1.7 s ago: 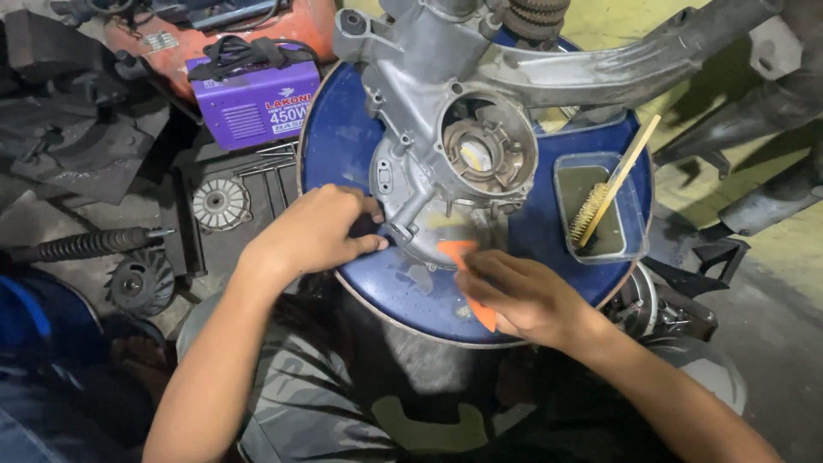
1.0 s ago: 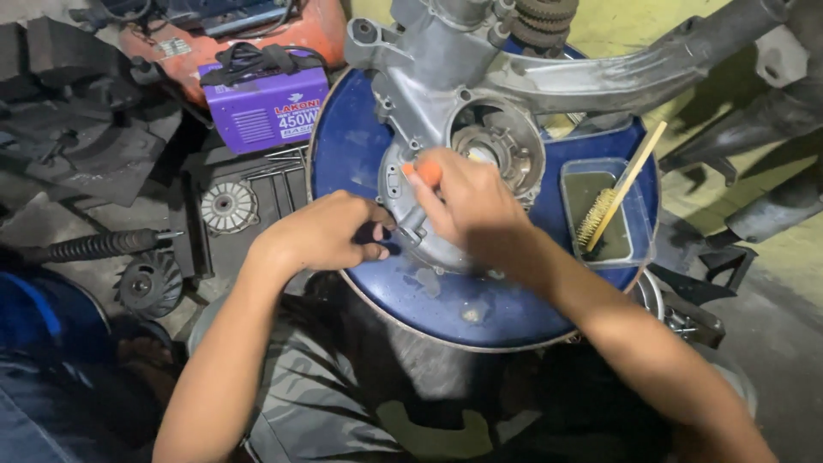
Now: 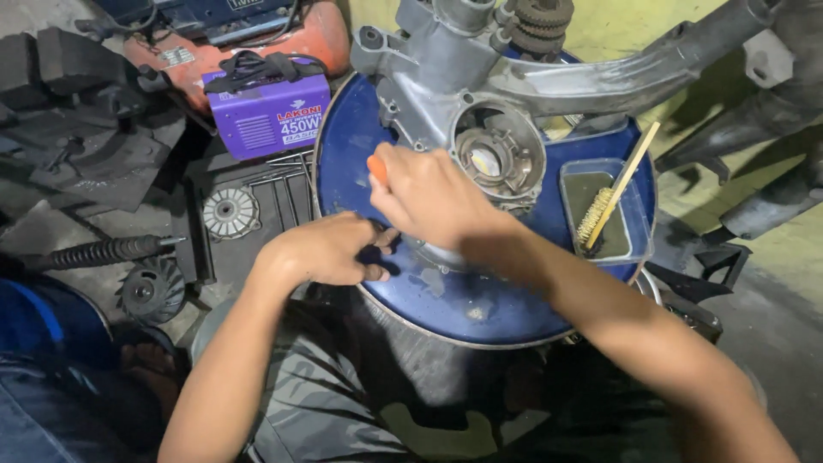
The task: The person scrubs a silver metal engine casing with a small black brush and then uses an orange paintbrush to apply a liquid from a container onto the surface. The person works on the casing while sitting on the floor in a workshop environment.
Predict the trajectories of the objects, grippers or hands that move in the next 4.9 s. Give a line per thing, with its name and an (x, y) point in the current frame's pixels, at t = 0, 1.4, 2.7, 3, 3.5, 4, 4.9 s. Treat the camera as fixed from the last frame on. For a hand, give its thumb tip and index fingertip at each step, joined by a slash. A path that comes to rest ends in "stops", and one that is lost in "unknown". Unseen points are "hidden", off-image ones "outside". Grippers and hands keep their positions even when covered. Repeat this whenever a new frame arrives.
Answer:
orange paintbrush: (378, 168) (422, 183) (407, 97) (457, 92) (427, 120) (511, 42) (419, 125)
left hand: (393, 280)/(386, 252) (381, 289)/(377, 258) (380, 295)/(398, 226) (378, 295)/(397, 225) (379, 297)/(397, 225) (400, 260)/(396, 229) (399, 263)/(397, 234)
right hand: (371, 180)/(389, 177) (420, 181)/(435, 183) (412, 95)/(408, 89) (455, 75)/(459, 88) (448, 105)/(427, 95) (513, 56)/(514, 51) (421, 128)/(425, 137)

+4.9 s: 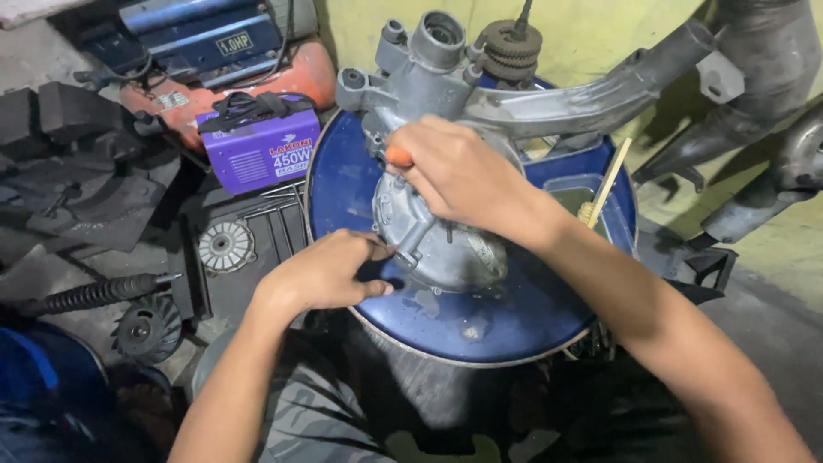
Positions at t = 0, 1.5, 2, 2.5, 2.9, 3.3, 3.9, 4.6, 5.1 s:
orange paintbrush: (399, 156) (447, 290) (441, 281) (449, 295) (468, 285) (495, 280) (486, 280) (503, 275) (499, 281)
left hand: (391, 286)/(387, 258) (398, 276)/(394, 246) (400, 269)/(400, 244) (406, 265)/(400, 249) (419, 265)/(398, 245) (421, 267)/(402, 243) stops
right hand: (401, 159)/(405, 166) (449, 301)/(438, 285) (443, 297)/(436, 282) (447, 310)/(447, 299) (466, 294)/(465, 296) (499, 277)/(519, 276) (480, 282)/(511, 280) (497, 277)/(530, 287) (487, 277)/(486, 267)

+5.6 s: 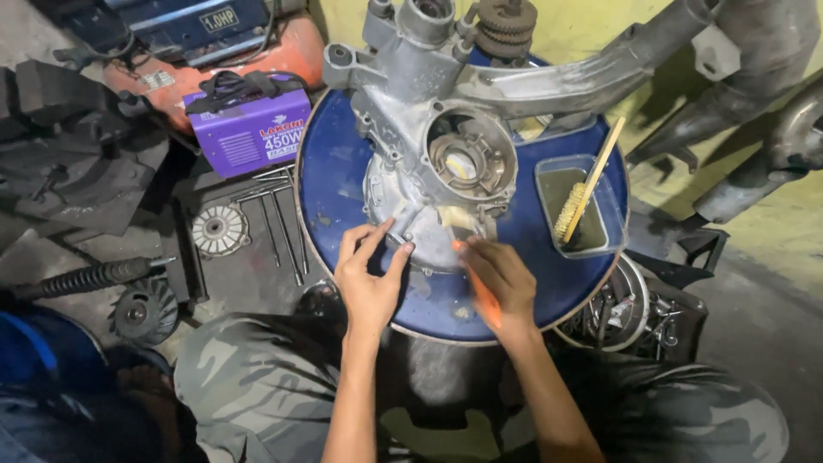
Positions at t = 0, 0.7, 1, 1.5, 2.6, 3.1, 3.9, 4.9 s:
orange paintbrush: (471, 266) (475, 267) (435, 276) (478, 297) (473, 232) (475, 241) (503, 247) (489, 248)
right hand: (471, 306)/(461, 252) (467, 250)/(460, 247) (431, 266)/(420, 257) (469, 294)/(461, 297) (460, 234)/(459, 235) (461, 240)/(463, 238) (490, 246)/(495, 255) (478, 245)/(472, 240)

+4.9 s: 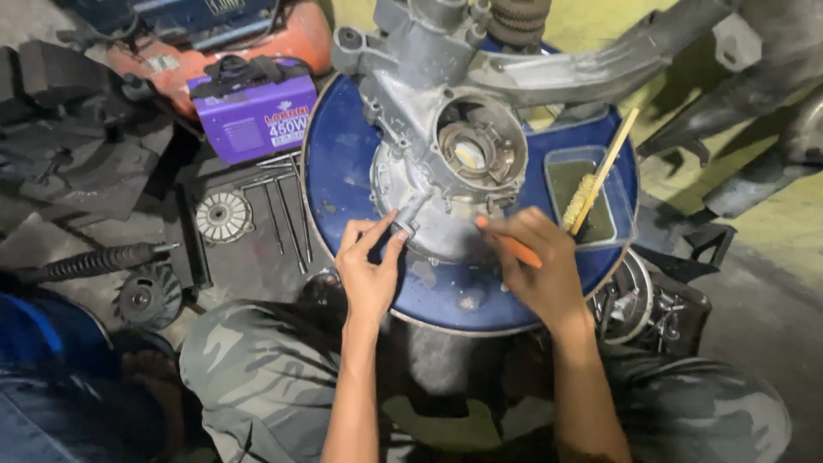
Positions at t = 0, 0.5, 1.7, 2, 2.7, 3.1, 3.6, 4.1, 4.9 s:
orange paintbrush: (499, 237) (479, 256) (347, 115) (331, 181) (321, 178) (335, 155) (343, 168) (331, 205) (367, 88)
left hand: (403, 233)/(393, 212) (403, 234)/(393, 212) (404, 234)/(387, 224) (402, 235)/(385, 227) (401, 237)/(382, 225) (401, 236)/(385, 224) (399, 233)/(388, 220) (411, 240)/(393, 223) (409, 236)/(392, 215)
right hand: (488, 234)/(482, 229) (476, 250)/(461, 249) (360, 137)/(361, 126) (342, 193)/(338, 178) (359, 176)/(333, 166) (336, 170)/(340, 154) (348, 195)/(351, 177) (386, 217)/(353, 194) (389, 102)/(370, 112)

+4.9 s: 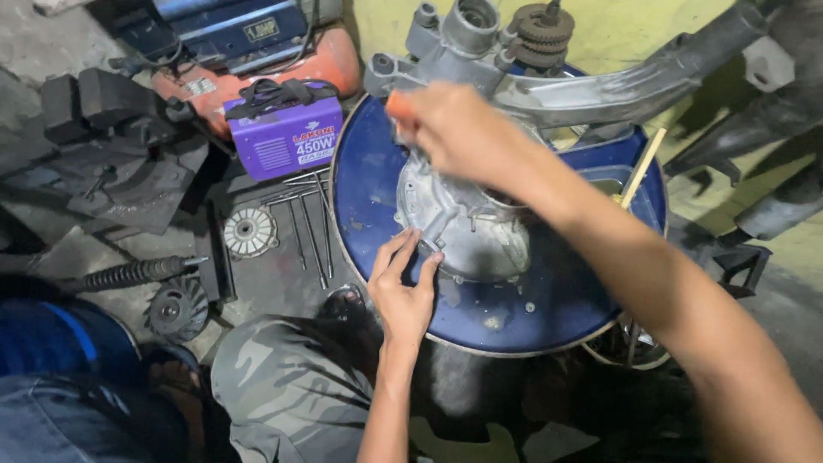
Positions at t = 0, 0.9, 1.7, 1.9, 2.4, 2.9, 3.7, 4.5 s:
orange paintbrush: (400, 111) (474, 115) (453, 128) (440, 158) (507, 79) (466, 130) (448, 132) (431, 106)
right hand: (421, 123)/(402, 133) (444, 123)/(465, 101) (455, 144)/(441, 116) (449, 165)/(435, 155) (495, 79)/(493, 82) (457, 135)/(460, 140) (438, 139)/(443, 142) (429, 109)/(419, 102)

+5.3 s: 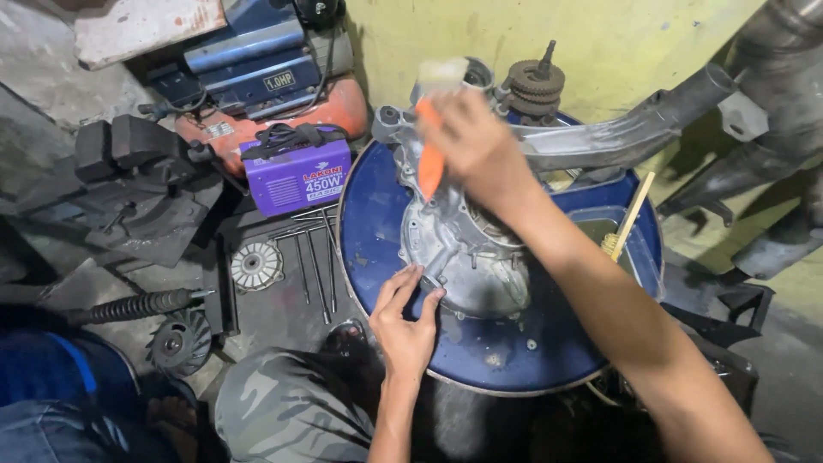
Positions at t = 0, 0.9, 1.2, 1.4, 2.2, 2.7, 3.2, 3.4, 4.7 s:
orange paintbrush: (433, 129) (470, 133) (452, 177) (477, 160) (515, 146) (476, 142) (451, 153) (488, 120) (356, 184)
right hand: (435, 121)/(420, 116) (456, 135)/(455, 132) (449, 189)/(446, 181) (466, 164)/(470, 176) (506, 140)/(498, 143) (471, 145)/(464, 142) (445, 156)/(440, 149) (473, 111)/(472, 108) (359, 165)/(362, 167)

